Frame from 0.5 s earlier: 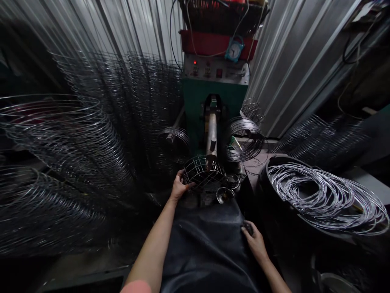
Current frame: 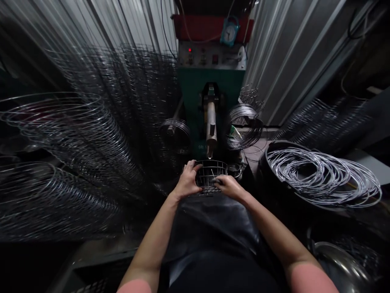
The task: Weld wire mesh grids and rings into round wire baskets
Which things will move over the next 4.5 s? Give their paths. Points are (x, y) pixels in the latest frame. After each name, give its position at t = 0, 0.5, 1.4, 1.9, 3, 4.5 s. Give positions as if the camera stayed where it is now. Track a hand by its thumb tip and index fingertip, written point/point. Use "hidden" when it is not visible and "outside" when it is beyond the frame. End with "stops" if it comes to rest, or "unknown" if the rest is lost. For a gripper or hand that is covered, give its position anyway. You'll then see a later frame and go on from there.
small dark hand tool: (218, 181) hidden hidden hidden (235, 191) (242, 210)
left hand: (203, 188)/(202, 165) (203, 185)/(203, 163) (206, 179)/(206, 159) (206, 178)/(203, 158) unknown
right hand: (215, 183)/(211, 185) (215, 184)/(209, 180) (216, 178)/(210, 176) (215, 174)/(210, 172) (239, 192)/(239, 190) (237, 209)/(237, 207)

